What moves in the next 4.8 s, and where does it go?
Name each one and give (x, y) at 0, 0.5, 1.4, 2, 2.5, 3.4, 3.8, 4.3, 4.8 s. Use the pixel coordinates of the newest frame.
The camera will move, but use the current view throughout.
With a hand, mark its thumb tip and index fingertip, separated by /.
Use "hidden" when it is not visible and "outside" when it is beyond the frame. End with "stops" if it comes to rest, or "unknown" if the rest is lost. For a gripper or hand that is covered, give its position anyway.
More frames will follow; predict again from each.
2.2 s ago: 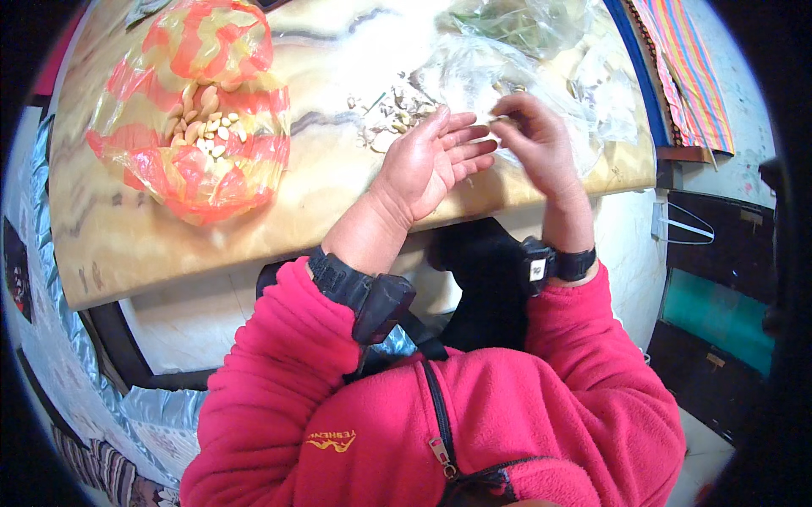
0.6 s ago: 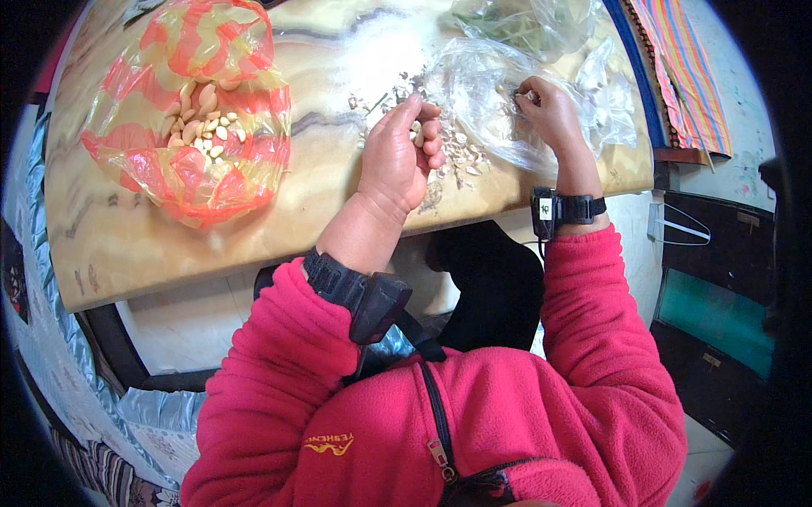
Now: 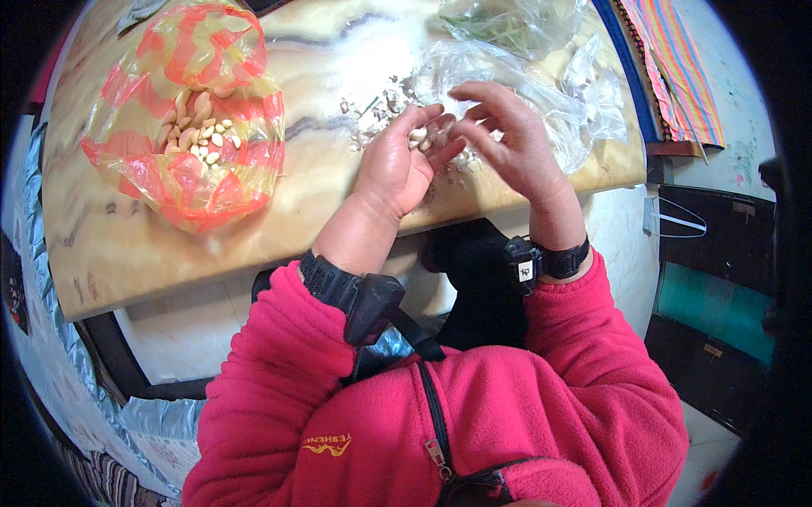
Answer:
large clear plastic bag: (501, 79) (492, 91) (489, 83) (451, 73) (453, 91) (453, 91) (453, 91) (453, 91) (455, 103)
handful of garlic cloves: (420, 137) (403, 135) (405, 141) (403, 137) (406, 145) hidden hidden (416, 164) (382, 136)
left hand: (415, 106)/(438, 111) (400, 100)/(414, 103) (400, 98)/(414, 123) (401, 101)/(418, 106) (415, 112)/(424, 103) (410, 159)/(408, 165) (408, 156)/(407, 161) (417, 118)/(441, 140) (365, 97)/(388, 108)
right hand: (470, 121)/(469, 98) (493, 90)/(495, 87) (469, 106)/(474, 84) (420, 81)/(440, 58) (504, 155)/(503, 137) (455, 152)/(457, 135) (434, 151)/(432, 133) (459, 130)/(455, 113) (517, 145)/(541, 120)

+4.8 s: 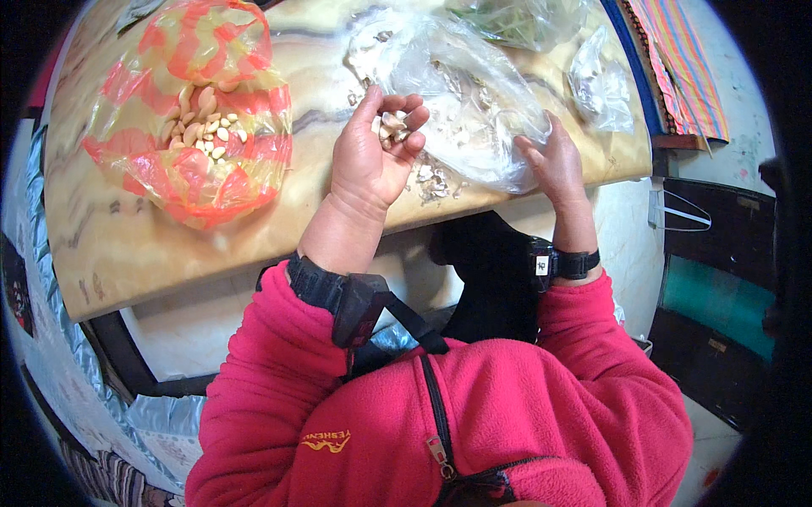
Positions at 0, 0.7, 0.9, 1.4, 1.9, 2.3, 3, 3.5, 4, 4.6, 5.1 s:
large clear plastic bag: (463, 95) (482, 70) (492, 75) (480, 80) (480, 80) (480, 80) (480, 80) (507, 87) (470, 79) (464, 84) (472, 82)
handful of garlic cloves: (391, 128) (403, 137) (404, 137) (408, 138) (409, 138) (414, 138) (437, 158) (422, 145) (424, 145) (432, 151) (429, 150)
left hand: (373, 89)/(396, 100) (408, 102)/(421, 97) unknown
right hand: (525, 137)/(549, 112) (576, 110)/(577, 91) (586, 116)/(589, 89) (514, 93)/(509, 87) (543, 84)/(542, 78) (525, 93)/(519, 83) (477, 147)/(478, 125) (560, 105)/(568, 103) (549, 108)/(548, 90) (534, 126)/(534, 118) (616, 115)/(608, 104)

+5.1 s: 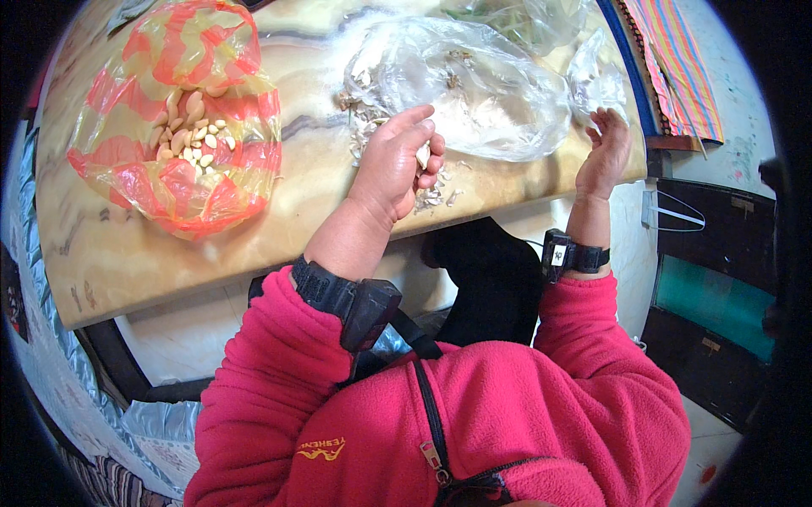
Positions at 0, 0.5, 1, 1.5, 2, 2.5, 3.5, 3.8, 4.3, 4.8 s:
large clear plastic bag: (467, 86) (463, 78) (459, 88) (459, 88) (451, 89) (379, 97) (386, 85) (382, 74) (357, 86) (370, 69)
handful of garlic cloves: (422, 156) (421, 156) (424, 157) (424, 157) (425, 158) hidden hidden hidden (390, 113) (399, 114)
left hand: (429, 124)/(435, 111) (427, 126)/(426, 114) (432, 126)/(424, 114) (432, 125)/(432, 115) (436, 124)/(439, 114) (451, 105)/(451, 120) (415, 80)/(413, 92) (414, 80)/(416, 90) (376, 74)/(388, 88) (389, 74)/(402, 88)
right hand: (613, 120)/(605, 108) (546, 101)/(550, 84) (537, 108)/(538, 95) (532, 107)/(531, 86) (529, 108)/(529, 91) (464, 153)/(453, 124) (540, 80)/(549, 53) (447, 108)/(449, 91) (435, 108)/(441, 84) (439, 100)/(440, 86)

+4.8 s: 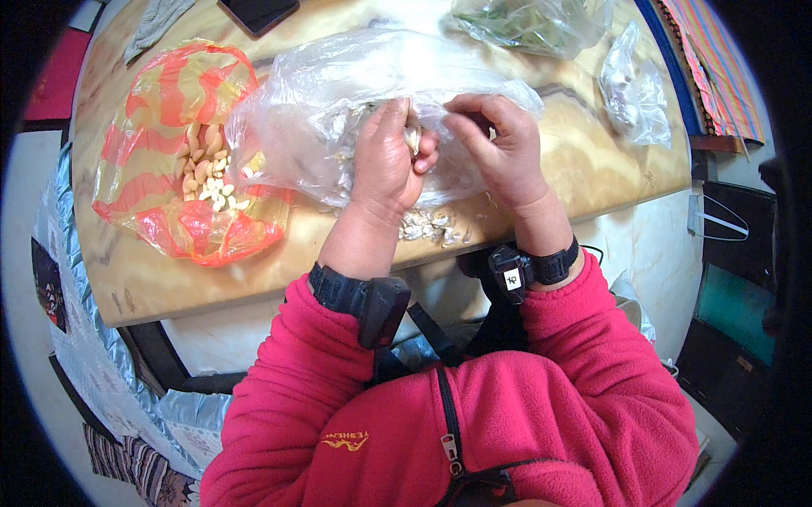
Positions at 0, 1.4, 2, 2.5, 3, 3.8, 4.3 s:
large clear plastic bag: (374, 95) (388, 112) (385, 114) (386, 115) (386, 114) (397, 102) (433, 76)
handful of garlic cloves: (412, 138) (429, 151) (431, 133) (434, 151) (429, 148) (408, 138) (401, 130)
left hand: (398, 96)/(414, 109) (436, 106)/(443, 114) (470, 122)/(462, 111) (440, 109)/(454, 117) (436, 107)/(448, 114) (410, 95)/(424, 92) (372, 86)/(408, 92)
right hand: (454, 120)/(454, 104) (501, 78)/(482, 91) (473, 95)/(474, 101) (484, 87)/(483, 93) (487, 89)/(495, 85) (498, 88)/(505, 81) (523, 93)/(526, 71)

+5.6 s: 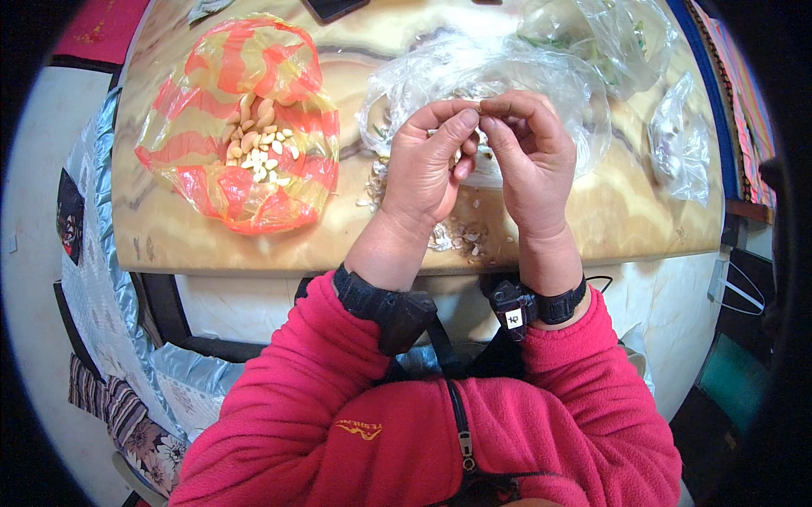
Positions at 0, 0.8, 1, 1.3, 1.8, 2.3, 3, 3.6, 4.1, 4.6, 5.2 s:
handful of garlic cloves: (450, 150) (440, 141) (437, 146) (444, 152) (450, 158) (458, 170) (449, 165) (448, 165) (451, 173) (448, 167) (443, 142)
single garlic clove: (478, 117) (482, 122) (483, 128) (488, 136) (492, 139) (487, 133) (481, 132) (479, 129) (487, 138) (482, 136) (487, 142)
left hand: (466, 116)/(470, 107) (475, 132)/(477, 116) (473, 136)/(479, 121) (477, 141)/(486, 127) (482, 145)/(489, 132) (477, 126)/(488, 123) (467, 130)/(487, 118) (468, 128)/(479, 116) (479, 137)/(490, 126) (470, 133)/(479, 128) (481, 141)/(480, 133)
right hand: (489, 120)/(492, 104) (493, 125)/(485, 124) (493, 129)/(484, 129) (495, 136)/(490, 139) (498, 139)/(494, 140) (499, 133)/(503, 137) (527, 121)/(528, 127) (494, 138)/(497, 132) (505, 140)/(508, 137) (521, 125)/(526, 132) (494, 141)/(494, 136)

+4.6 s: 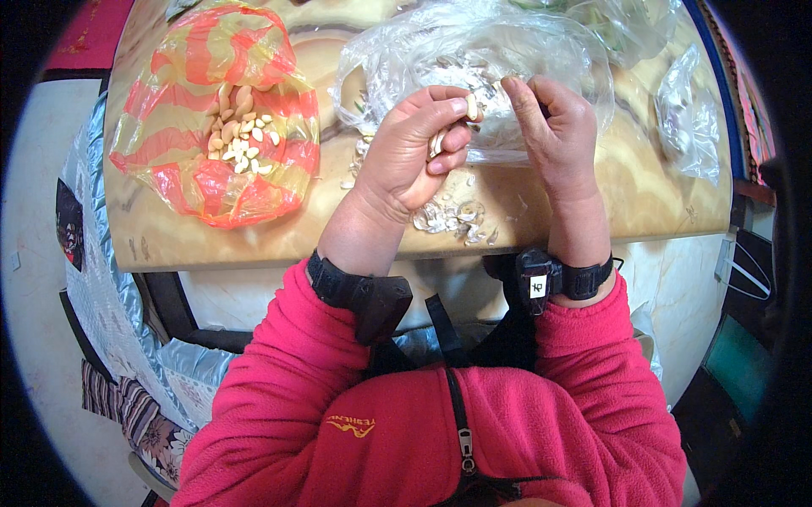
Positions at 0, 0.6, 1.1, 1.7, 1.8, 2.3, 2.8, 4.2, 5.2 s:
handful of garlic cloves: (436, 142) (429, 115) (433, 118) (437, 119) (436, 119) (438, 120) (441, 151) (437, 147) (430, 142)
single garlic clove: (472, 106) (478, 113) (482, 120) (485, 115) (485, 115) (486, 117) (483, 109) (469, 101) (464, 92)
left hand: (458, 104)/(469, 98) (471, 111)/(469, 104) (474, 115)/(477, 111) (481, 122)/(477, 116) (481, 125)/(478, 118) (477, 125)/(483, 107) (466, 112)/(485, 98) (460, 104)/(473, 91) (443, 93)/(456, 88)
right hand: (517, 93)/(522, 101) (487, 112)/(486, 107) (498, 115)/(494, 112) (501, 111)/(503, 109) (503, 112)/(505, 110) (500, 112)/(497, 115) (496, 111)/(495, 114) (488, 104)/(490, 96) (521, 89)/(524, 74)

